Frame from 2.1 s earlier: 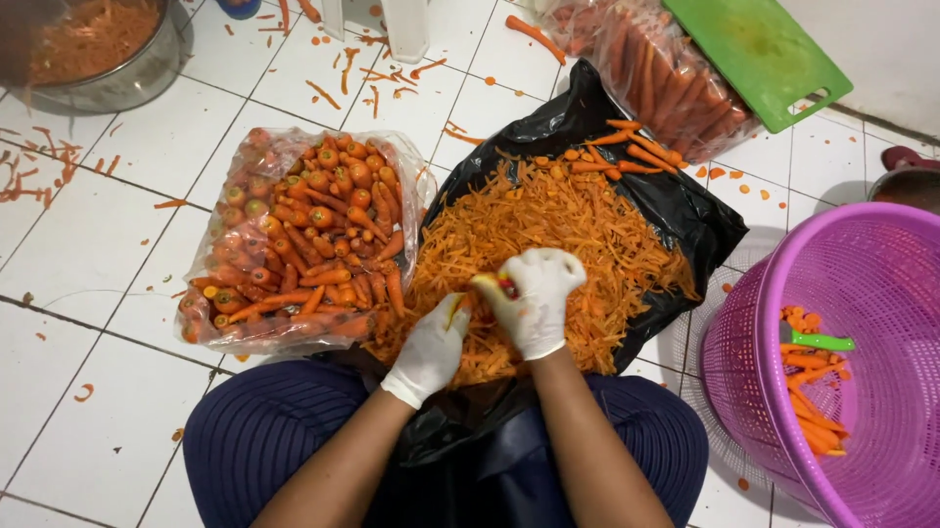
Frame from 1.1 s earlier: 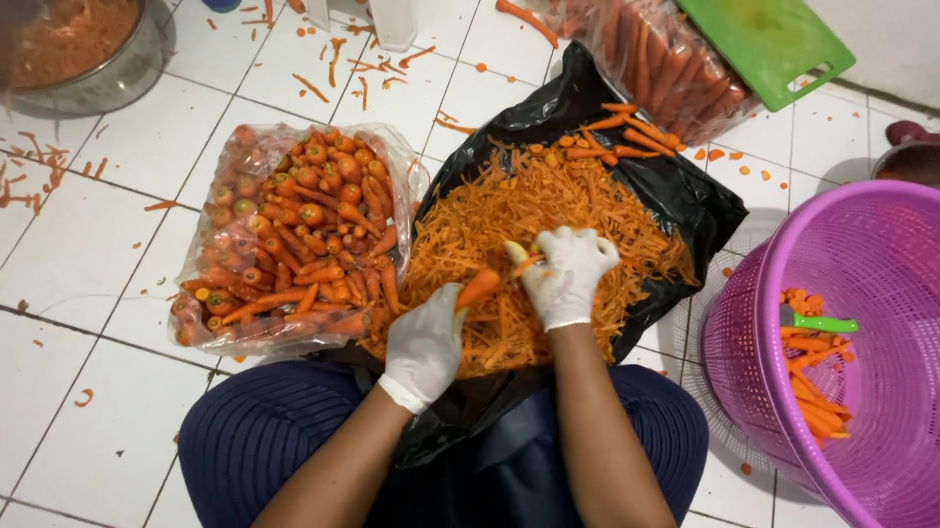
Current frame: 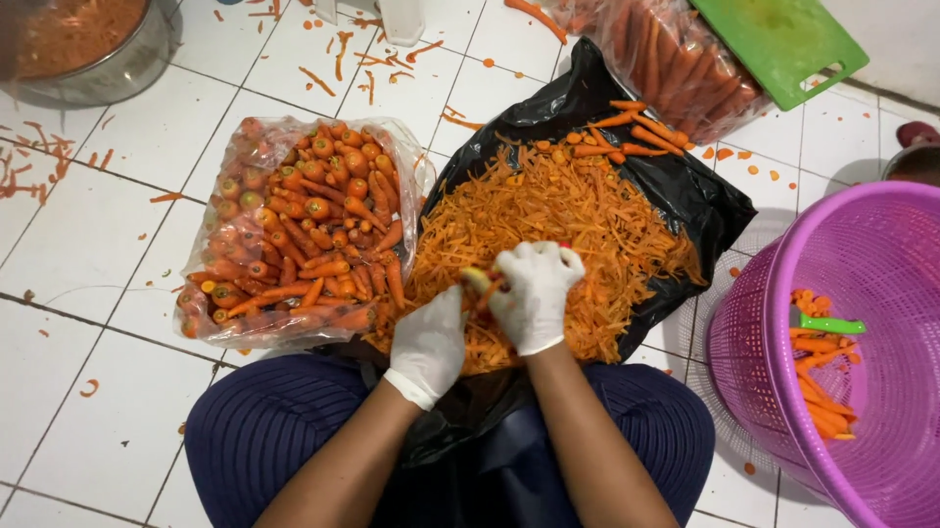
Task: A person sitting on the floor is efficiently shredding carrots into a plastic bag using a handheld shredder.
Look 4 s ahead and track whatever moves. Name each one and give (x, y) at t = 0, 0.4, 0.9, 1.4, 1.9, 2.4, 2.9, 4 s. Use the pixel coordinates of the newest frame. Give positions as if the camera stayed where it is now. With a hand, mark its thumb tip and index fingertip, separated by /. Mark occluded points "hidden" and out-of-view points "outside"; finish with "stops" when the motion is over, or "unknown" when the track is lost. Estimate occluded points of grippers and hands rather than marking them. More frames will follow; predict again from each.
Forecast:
red handheld peeler: (498, 283) (525, 270) (515, 269) (524, 261) (520, 281) (518, 281) (519, 277) (509, 326)
carrot: (468, 304) (472, 287) (475, 290) (476, 289) (469, 294) (470, 303) (467, 312) (468, 324)
left hand: (460, 309)/(457, 304) (469, 307)/(459, 296) (471, 312)/(462, 299) (467, 312)/(459, 296) (473, 313)/(465, 280) (483, 321)/(466, 295) (489, 334)/(481, 328) (491, 346)/(477, 349)
right hand: (488, 275)/(504, 274) (517, 240)/(546, 258) (499, 255)/(526, 257) (519, 252)/(532, 254) (518, 243)/(538, 272) (493, 259)/(520, 270) (492, 261)/(526, 271) (477, 289)/(521, 295)

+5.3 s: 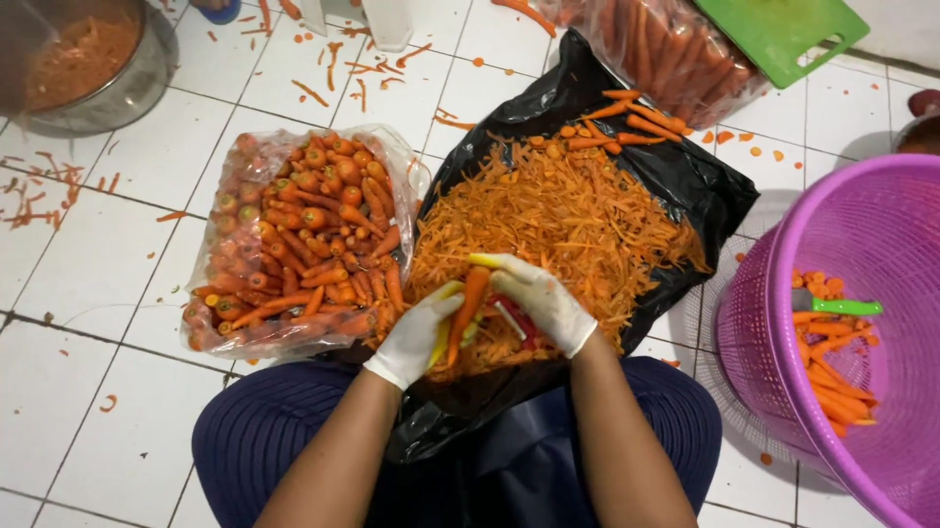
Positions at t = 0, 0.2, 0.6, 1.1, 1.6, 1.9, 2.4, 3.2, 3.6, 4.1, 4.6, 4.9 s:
red handheld peeler: (515, 321) (509, 326) (768, 281) (612, 256) (562, 258) (518, 264) (504, 276) (544, 252) (507, 276) (517, 280) (513, 280) (501, 275)
carrot: hidden hidden hidden hidden hidden hidden (461, 277) (480, 284) (467, 294) (478, 285) (476, 293) (471, 298)
left hand: (461, 295)/(470, 283) (468, 298)/(474, 290) (434, 285)/(449, 287) (298, 251)/(300, 237) (378, 250)/(379, 244) (382, 247)/(382, 251) (445, 293)/(456, 293) (450, 300)/(463, 300) (458, 308)/(463, 295) (461, 307)/(473, 300) (474, 311)/(471, 294) (469, 314)/(469, 292)
right hand: (486, 284)/(469, 262) (485, 285)/(479, 269) (830, 291)/(821, 269) (659, 218)/(632, 212) (579, 223)/(548, 229) (532, 249)/(517, 255) (506, 247)/(516, 266) (522, 238)/(551, 249) (471, 273)/(505, 278) (518, 248)/(525, 261) (487, 264)/(516, 274) (471, 274)/(509, 277)

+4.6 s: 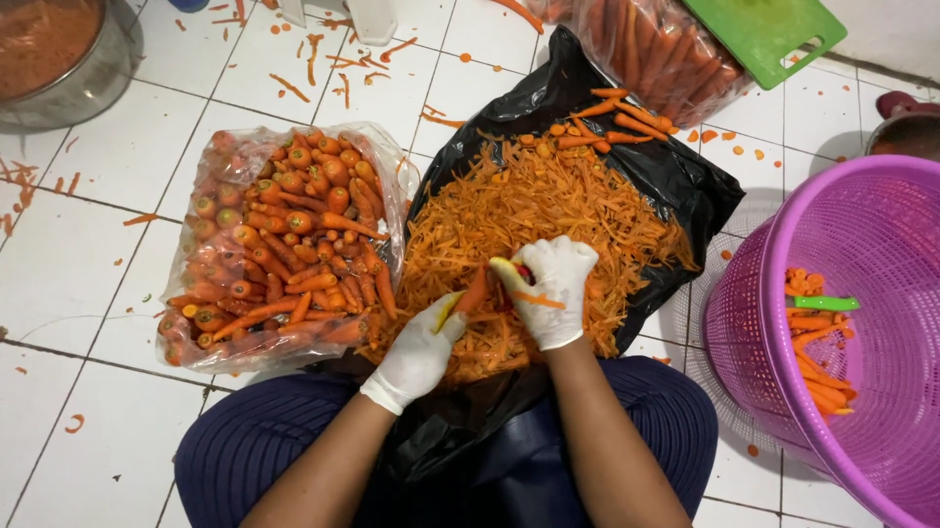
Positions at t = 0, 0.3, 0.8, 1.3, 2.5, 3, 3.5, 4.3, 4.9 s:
red handheld peeler: (510, 282) (497, 276) (490, 279) (528, 276) (512, 272) (563, 252) (504, 279) (552, 258) (534, 263)
left hand: (470, 313)/(465, 296) (465, 316)/(464, 294) (466, 320)/(459, 295) (466, 321)/(457, 295) (456, 314)/(458, 284) (445, 313)/(448, 287) (457, 311)/(466, 298) (467, 313)/(459, 290) (455, 312)/(450, 291)
right hand: (484, 266)/(513, 275) (467, 276)/(505, 278) (456, 278)/(498, 287) (510, 246)/(541, 263) (483, 259)/(516, 267) (542, 226)/(572, 247) (496, 253)/(519, 268) (528, 238)/(555, 257) (514, 240)/(543, 258)

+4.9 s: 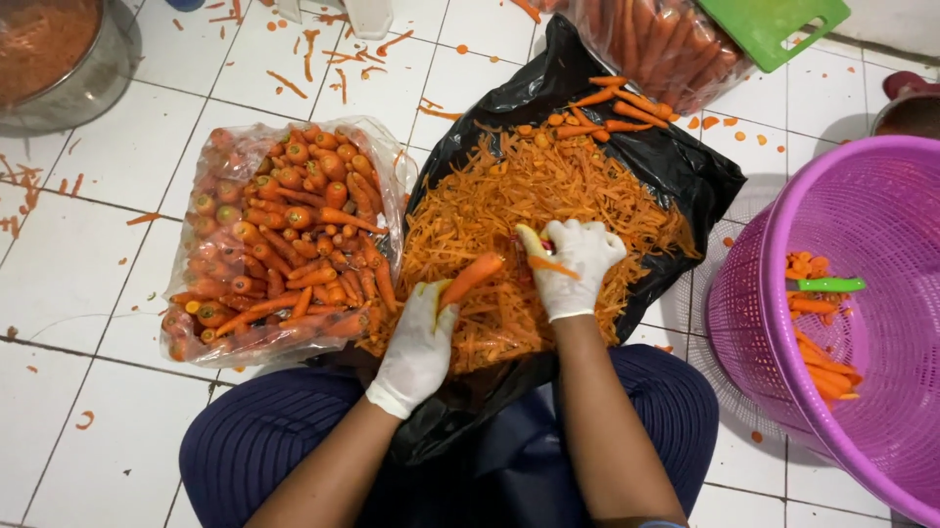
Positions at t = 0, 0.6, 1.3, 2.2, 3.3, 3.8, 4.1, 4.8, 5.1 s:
red handheld peeler: (535, 252) (498, 273) (527, 252) (510, 270) (515, 268) (511, 256) (500, 272) (506, 278) (510, 277)
carrot: (468, 279) (459, 292) (473, 280) (458, 280) (459, 299) (467, 296) (455, 288) (453, 304) (449, 313)
left hand: (455, 302)/(450, 281) (453, 311)/(454, 284) (455, 313)/(449, 286) (463, 295)/(453, 273) (450, 279)/(449, 280) (477, 299)/(473, 317) (456, 283)/(451, 276) (437, 274)/(451, 311) (439, 276)/(436, 335)
right hand: (513, 229)/(543, 247) (467, 259)/(503, 270) (503, 236)/(536, 252) (512, 234)/(526, 260) (484, 244)/(513, 263) (484, 243)/(514, 258) (492, 240)/(512, 261) (472, 261)/(506, 274) (468, 265)/(505, 280)

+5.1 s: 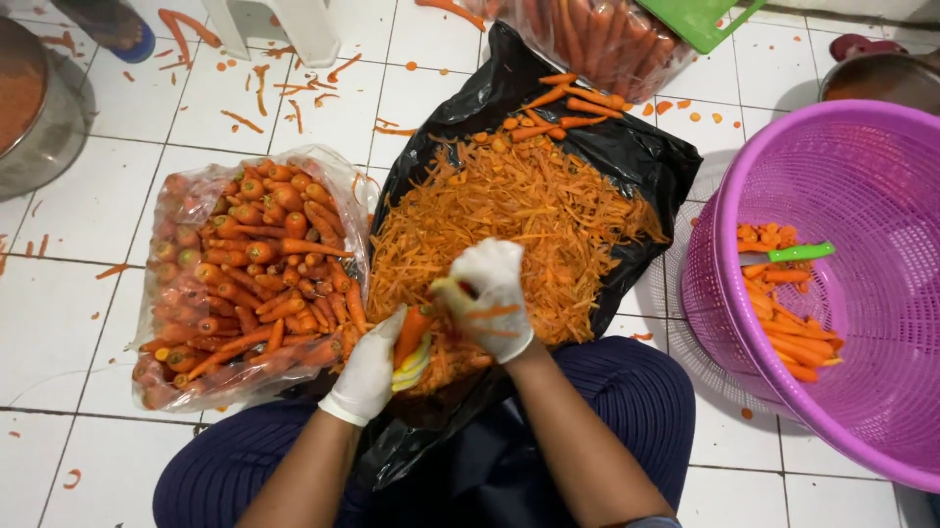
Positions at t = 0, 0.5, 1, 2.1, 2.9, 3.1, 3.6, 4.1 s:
red handheld peeler: (461, 293) (468, 283) (443, 286) (491, 229) (476, 245) (504, 228) (506, 229) (484, 240)
carrot: (411, 334) (401, 297) (397, 305) (430, 292) (431, 297) (435, 294) (429, 303) (428, 306)
left hand: (398, 299)/(400, 358) (417, 308)/(404, 281) (415, 304)/(405, 294) (433, 319)/(434, 292) (432, 317)/(431, 293) (422, 314)/(433, 294) (410, 314)/(427, 293) (409, 316)/(427, 293)
right hand: (416, 287)/(457, 297) (460, 251)/(483, 276) (413, 270)/(453, 283) (457, 236)/(495, 233) (438, 247)/(476, 249) (466, 229)/(501, 230) (473, 226)/(506, 230) (451, 239)/(486, 242)

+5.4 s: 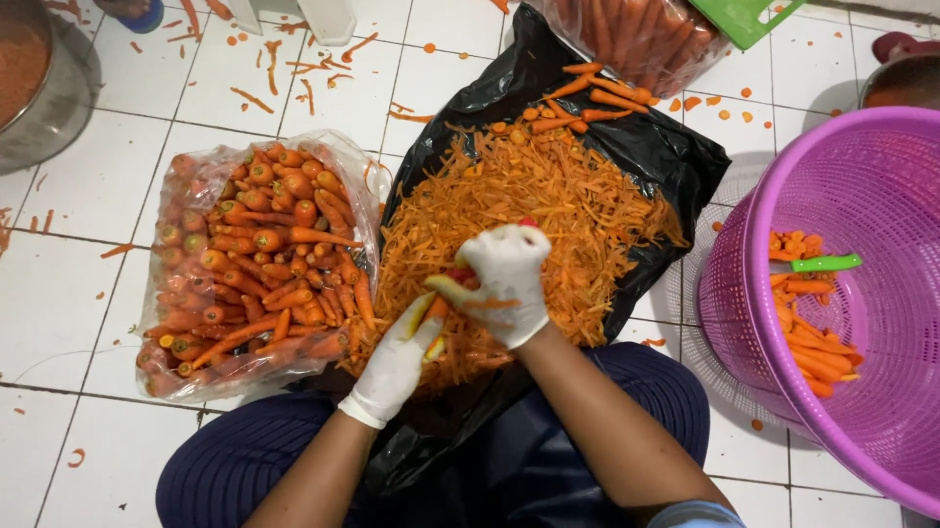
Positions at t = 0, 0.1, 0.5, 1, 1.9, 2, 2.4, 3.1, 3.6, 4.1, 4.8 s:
red handheld peeler: (461, 274) (490, 244) (478, 272) (511, 242) (472, 266) (498, 243) (464, 289) (497, 253) (487, 258) (471, 278) (459, 262)
carrot: (436, 311) (443, 297) (442, 313) (451, 303) (428, 319) (435, 311) (424, 330) (765, 279) hidden hidden hidden
left hand: (434, 314)/(444, 289) (430, 317)/(444, 295) (432, 313)/(447, 299) (435, 316)/(450, 296) (419, 309)/(432, 293) (418, 310)/(435, 293) (415, 305)/(433, 297) (716, 357)/(725, 274) (356, 207)/(372, 189) (260, 258)/(247, 237) (397, 298)/(386, 275)
right hand: (425, 274)/(469, 271) (455, 243)/(495, 246) (435, 275)/(478, 272) (469, 242)/(509, 245) (436, 264)/(472, 264) (457, 239)/(494, 242) (427, 287)/(472, 282) (479, 230)/(508, 244) (472, 236)/(496, 250) (451, 267)/(481, 274) (453, 243)/(467, 247)

